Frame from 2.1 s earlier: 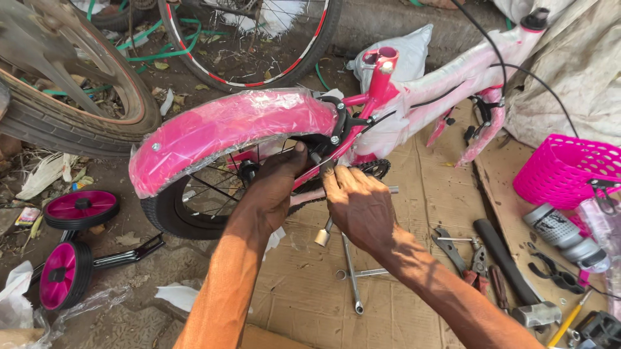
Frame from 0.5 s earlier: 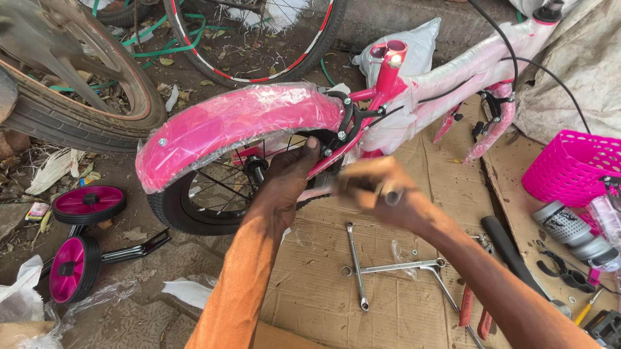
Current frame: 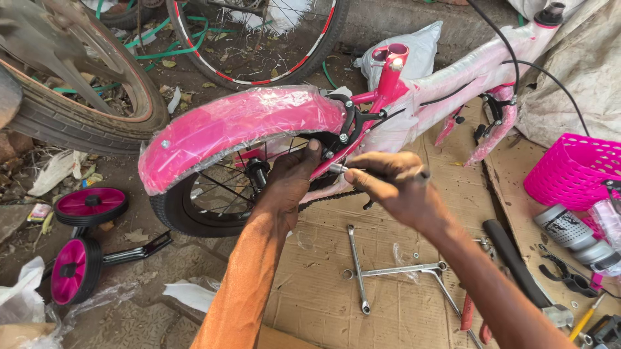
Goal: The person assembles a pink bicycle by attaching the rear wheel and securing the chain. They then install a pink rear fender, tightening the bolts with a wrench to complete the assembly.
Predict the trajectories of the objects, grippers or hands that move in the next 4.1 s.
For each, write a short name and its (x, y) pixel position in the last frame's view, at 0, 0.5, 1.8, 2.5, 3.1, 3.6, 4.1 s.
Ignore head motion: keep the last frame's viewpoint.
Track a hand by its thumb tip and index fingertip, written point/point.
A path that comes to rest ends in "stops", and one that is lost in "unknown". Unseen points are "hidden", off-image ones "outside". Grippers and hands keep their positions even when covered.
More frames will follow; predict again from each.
Y-shaped socket wrench: (380, 179) (359, 198) (378, 178) (363, 172) (346, 180) (335, 176) (336, 175)
left hand: (317, 142)/(331, 157) (318, 142)/(332, 157) (317, 140)/(332, 153) (314, 140)/(329, 155) (301, 140)/(320, 146) stops
right hand: (352, 174)/(350, 169) (338, 192)/(338, 187) (359, 180)/(349, 153) (340, 161)/(339, 178) (326, 165)/(325, 176) (331, 172)/(338, 180) (331, 173)/(334, 178)

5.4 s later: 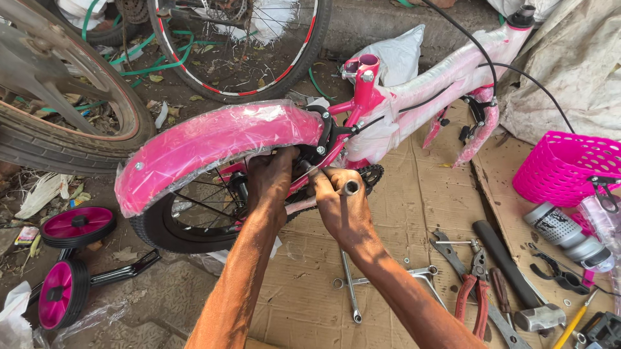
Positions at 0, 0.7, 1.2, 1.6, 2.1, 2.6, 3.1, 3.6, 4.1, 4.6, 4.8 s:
Y-shaped socket wrench: (335, 182) (353, 197) (346, 188) (340, 197) (339, 194) (329, 197) (337, 211) (381, 265) (442, 295) stops
left hand: (294, 152)/(291, 157) (295, 149)/(301, 166) (295, 148)/(301, 167) (292, 149)/(297, 155) (291, 151)/(300, 158) (283, 158)/(302, 159) (304, 153)/(312, 163) (307, 151)/(311, 160) (305, 175)/(289, 165) (311, 181)/(298, 180) (312, 179)/(301, 180)
right hand: (311, 171)/(319, 195) (322, 182)/(328, 199) (330, 187)/(330, 174) (311, 182)/(329, 190) (316, 184)/(331, 192) (317, 187)/(327, 189) (317, 189)/(329, 190) (363, 244)/(361, 225) (393, 219)/(389, 209) (421, 124)/(397, 126) (415, 114)/(392, 115)

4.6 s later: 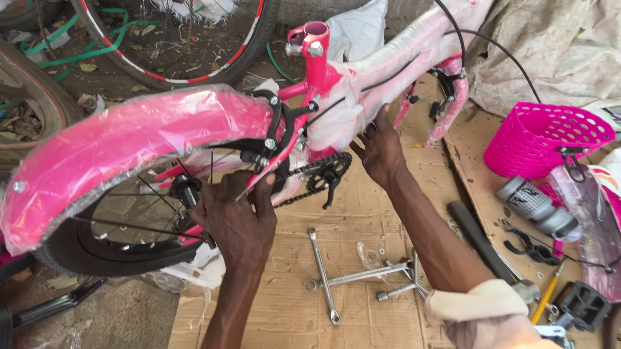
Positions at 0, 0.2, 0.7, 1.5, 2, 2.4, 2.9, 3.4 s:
pink bicycle: (301, 126) (299, 124) (305, 114) (319, 134) (296, 114) (284, 153) (284, 175) (296, 173)
left hand: (270, 179)/(255, 179) (270, 177)/(259, 178) (260, 175)/(252, 178) (267, 193)/(258, 193) (232, 202)/(221, 199) (208, 172)/(196, 182) (240, 160)/(222, 166) (290, 196)/(288, 181)
right hand: (385, 109)/(361, 112) (378, 99)/(356, 101) (375, 92)/(358, 85) (374, 99)/(355, 102) (364, 73)/(359, 77) (346, 126)/(347, 137) (362, 192)/(356, 188) (338, 225)/(343, 204)

